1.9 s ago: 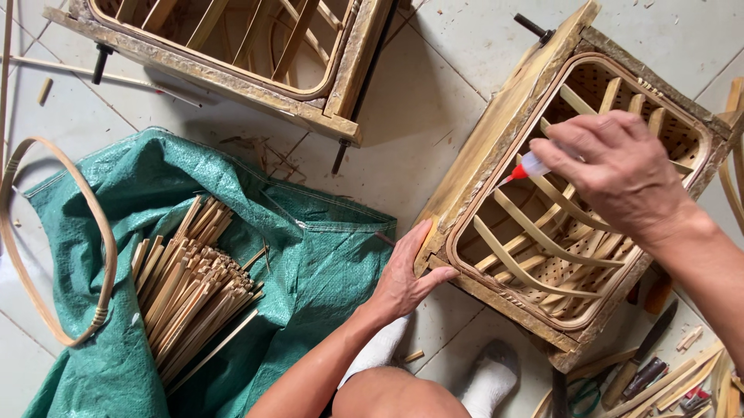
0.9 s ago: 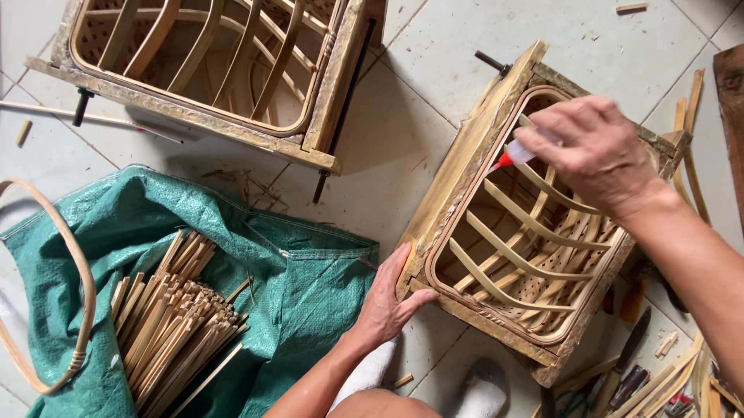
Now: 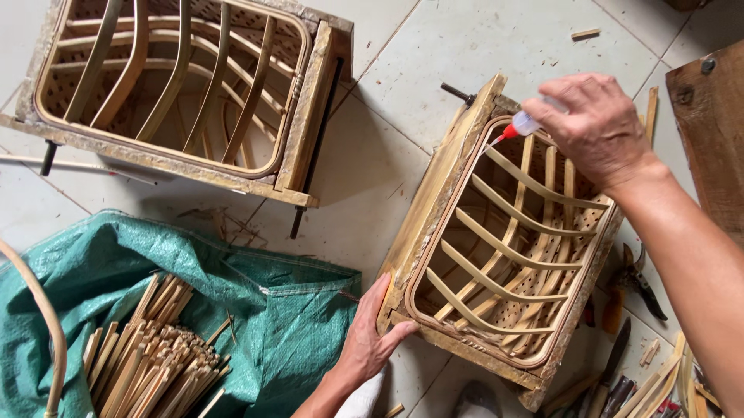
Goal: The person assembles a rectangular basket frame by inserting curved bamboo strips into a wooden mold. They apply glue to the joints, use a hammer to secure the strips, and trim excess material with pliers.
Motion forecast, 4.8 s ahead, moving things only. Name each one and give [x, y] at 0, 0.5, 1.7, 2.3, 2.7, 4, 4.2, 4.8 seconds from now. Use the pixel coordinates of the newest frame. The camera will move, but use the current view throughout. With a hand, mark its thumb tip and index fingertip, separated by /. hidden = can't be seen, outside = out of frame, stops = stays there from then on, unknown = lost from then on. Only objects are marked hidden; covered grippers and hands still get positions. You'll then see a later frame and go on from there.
wooden mold with bamboo basket frame: [511, 242] [515, 242] [513, 241] [510, 244] [505, 244] [490, 238] [487, 238] [485, 242]
small glue bottle with red cap: [525, 122] [526, 109] [586, 140] [609, 166] [624, 180] [608, 268] [596, 259] [581, 292]
left hand: [414, 327]/[386, 276] [413, 325]/[386, 273] [412, 324]/[385, 273] [410, 324]/[387, 272] [404, 324]/[385, 272] [393, 319]/[371, 275] [392, 320]/[369, 277] [391, 326]/[370, 282]
right hand: [540, 109]/[529, 105] [546, 95]/[529, 93] [586, 155]/[599, 135] [615, 176]/[625, 165] [624, 191]/[639, 176] [613, 263]/[596, 264] [604, 256]/[581, 261] [589, 290]/[566, 290]

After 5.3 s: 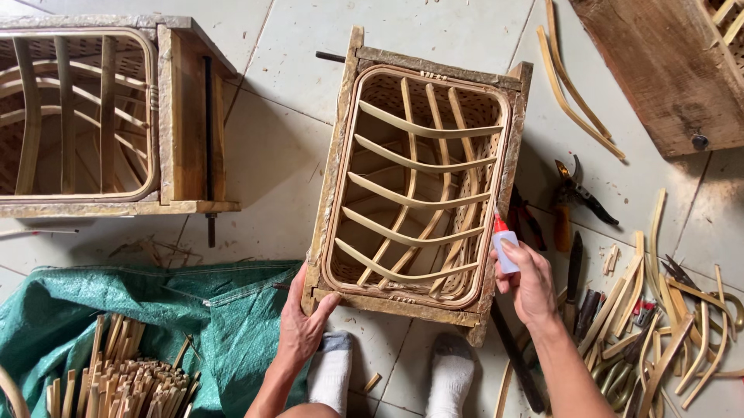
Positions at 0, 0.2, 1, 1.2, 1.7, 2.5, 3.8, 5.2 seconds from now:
wooden mold with bamboo basket frame: [416, 187] [416, 189] [419, 187] [428, 190] [431, 196] [427, 198] [423, 191] [416, 190]
small glue bottle with red cap: [506, 250] [505, 270] [496, 328] [515, 357] [516, 347] [488, 344] [410, 328] [537, 282]
left hand: [335, 295]/[310, 260] [335, 298]/[310, 262] [337, 301]/[312, 265] [339, 299]/[321, 265] [334, 293]/[322, 267] [335, 295]/[322, 270] [325, 290]/[321, 271] [366, 311]/[362, 319]
right hand: [509, 246]/[494, 254] [509, 270]/[494, 271] [500, 328]/[484, 331] [512, 361]/[502, 348] [516, 362]/[520, 327] [485, 357]/[485, 323] [413, 340]/[410, 309] [566, 295]/[578, 278]

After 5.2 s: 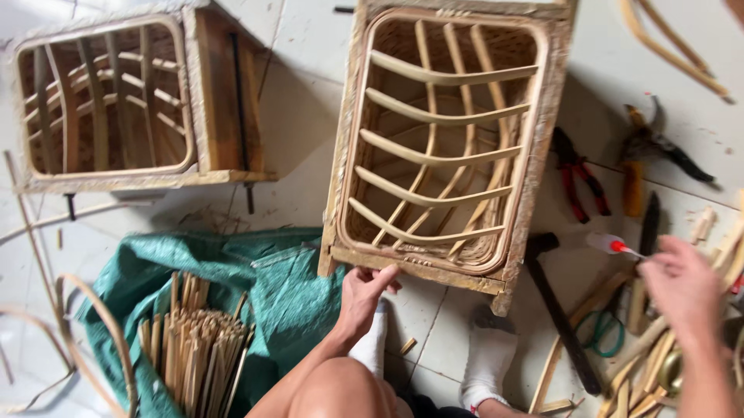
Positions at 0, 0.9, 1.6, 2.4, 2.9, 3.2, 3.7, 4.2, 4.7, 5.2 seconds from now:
wooden mold with bamboo basket frame: [448, 142] [410, 132] [402, 117] [401, 125] [407, 124] [389, 136] [374, 138] [343, 130] stops
red-handled pliers: [578, 176] [587, 248] [434, 225] [408, 234] [456, 252] [420, 253] [457, 230] [535, 221] [539, 158] [521, 159]
dark-handled hammer: [558, 311] [558, 311] [558, 311] [558, 311] [558, 311] [558, 311] [558, 311] [558, 311] [558, 311] [534, 274]
left hand: [393, 269]/[391, 276] [387, 244]/[381, 263] [391, 231]/[383, 255] [385, 227]/[376, 251] [382, 231]/[381, 253] [341, 221]/[349, 244] [329, 230]/[338, 255] [247, 205]/[271, 202] [270, 179]/[294, 178] [162, 195]/[143, 203]
right hand: [642, 259]/[663, 239] [579, 270]/[570, 233] [503, 242]/[466, 213] [497, 232]/[489, 219] [557, 282]/[524, 240] [518, 272]/[490, 233] [521, 248]/[531, 240] [562, 219]/[547, 224] [536, 184]/[544, 181] [516, 217]/[522, 193]

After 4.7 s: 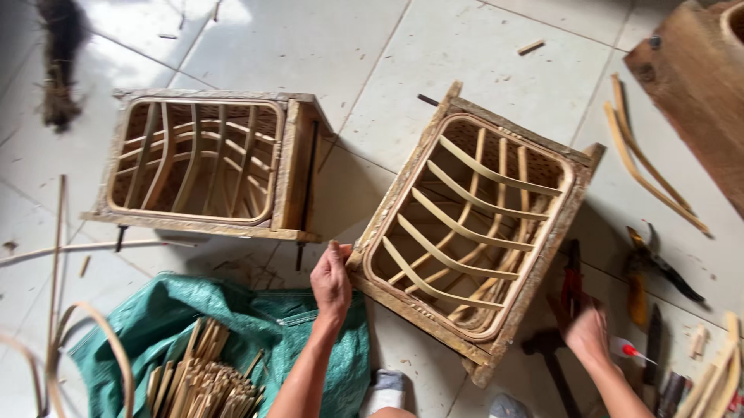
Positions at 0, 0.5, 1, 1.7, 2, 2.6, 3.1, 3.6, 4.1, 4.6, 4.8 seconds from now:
wooden mold with bamboo basket frame: [467, 226] [467, 226] [467, 226] [450, 193] [443, 187] [442, 187] [475, 226] [475, 226] [436, 182] [397, 144] [422, 133]
wooden mold with bamboo basket frame: [200, 163] [200, 163] [178, 143] [202, 137] [202, 137] [202, 137] [202, 137] [202, 137] [192, 116] [293, 0] [293, 0]
red-handled pliers: [572, 276] [562, 274] [551, 271] stops
dark-handled hammer: [556, 374] [547, 360] [540, 349] [564, 236] [443, 101] [481, 137] [541, 395] hidden hidden hidden hidden
left hand: [332, 246]/[348, 249] [230, 241]/[203, 244] [187, 192]/[146, 224] [393, 244]/[369, 197] [386, 241]/[369, 199] [384, 242]/[365, 205] [351, 241]/[342, 221] [227, 227]/[211, 233] [169, 158]/[142, 195] [355, 111]/[348, 89] [350, 216]/[336, 178]
right hand: [556, 298]/[562, 297] [534, 326]/[539, 304] [557, 372]/[568, 348] [584, 260]/[573, 269] [475, 103]/[481, 122] [498, 132]/[503, 154] [544, 376]/[547, 365] [521, 287]/[530, 269] [536, 311]/[558, 289] [488, 309]/[510, 297] [482, 297]/[506, 285]

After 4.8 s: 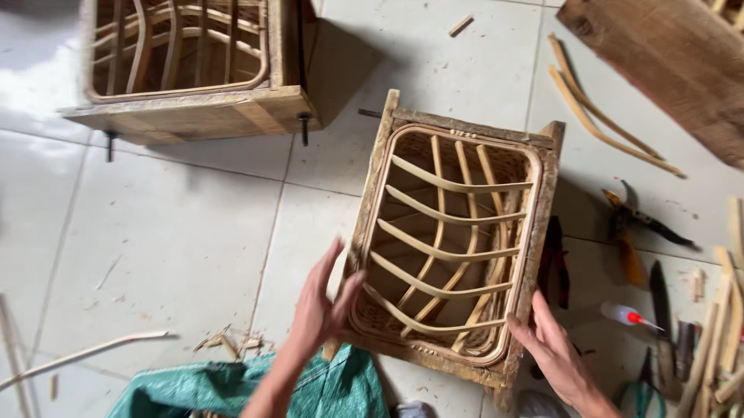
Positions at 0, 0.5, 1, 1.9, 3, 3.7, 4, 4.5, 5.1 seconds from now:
wooden mold with bamboo basket frame: [445, 244] [443, 239] [495, 240] [349, 262] [136, 297] [151, 265] [204, 237] [82, 294] outside
small glue bottle with red cap: [621, 313] [621, 313] [621, 313] [621, 313] [621, 313] [621, 313] [621, 313] [464, 268] [203, 192]
left hand: [358, 280]/[332, 241] [287, 247]/[247, 235] [386, 331]/[372, 304] [266, 302]/[279, 290] [285, 291]/[263, 277] [262, 306]/[234, 295] [286, 277]/[265, 276] [268, 280]/[229, 281] [243, 289]/[198, 289]
right hand: [515, 325]/[532, 296] [477, 354]/[470, 308] [562, 199]/[583, 168] [502, 291]/[517, 248] [466, 326]/[456, 305] [560, 373]/[557, 370] [643, 351]/[677, 340] unknown

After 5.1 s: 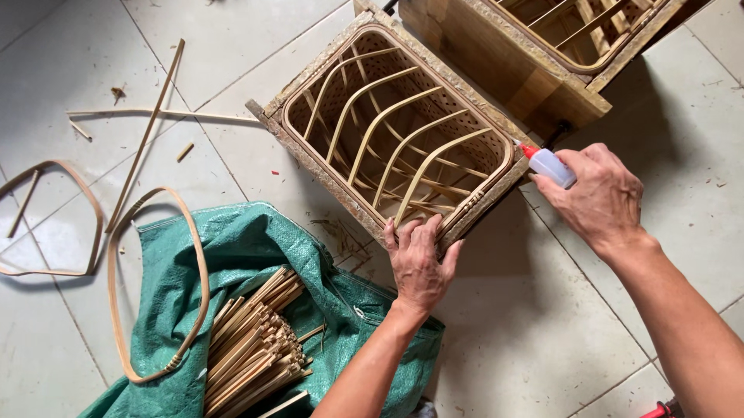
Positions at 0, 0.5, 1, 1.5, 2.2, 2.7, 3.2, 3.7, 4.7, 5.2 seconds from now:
wooden mold with bamboo basket frame: [395, 134] [395, 130] [395, 130] [399, 130] [419, 155] [422, 160] [422, 124] [407, 121] [409, 109] [404, 126]
small glue bottle with red cap: [550, 166] [541, 158] [536, 155] [530, 150] outside outside hidden hidden hidden hidden
dark-handled hammer: outside outside outside outside outside outside [583, 390] [571, 175] [556, 153] [613, 304]
left hand: [458, 242]/[438, 215] [457, 244]/[437, 215] [457, 243]/[437, 214] [459, 243]/[438, 214] [423, 240]/[413, 234] [435, 250]/[427, 239] [465, 241]/[449, 220] [464, 239]/[447, 217] [462, 235]/[447, 210] [462, 230]/[439, 208]
right hand: [537, 181]/[555, 162] [540, 172]/[553, 153] [537, 169]/[554, 156] [529, 162]/[547, 150] outside outside unknown

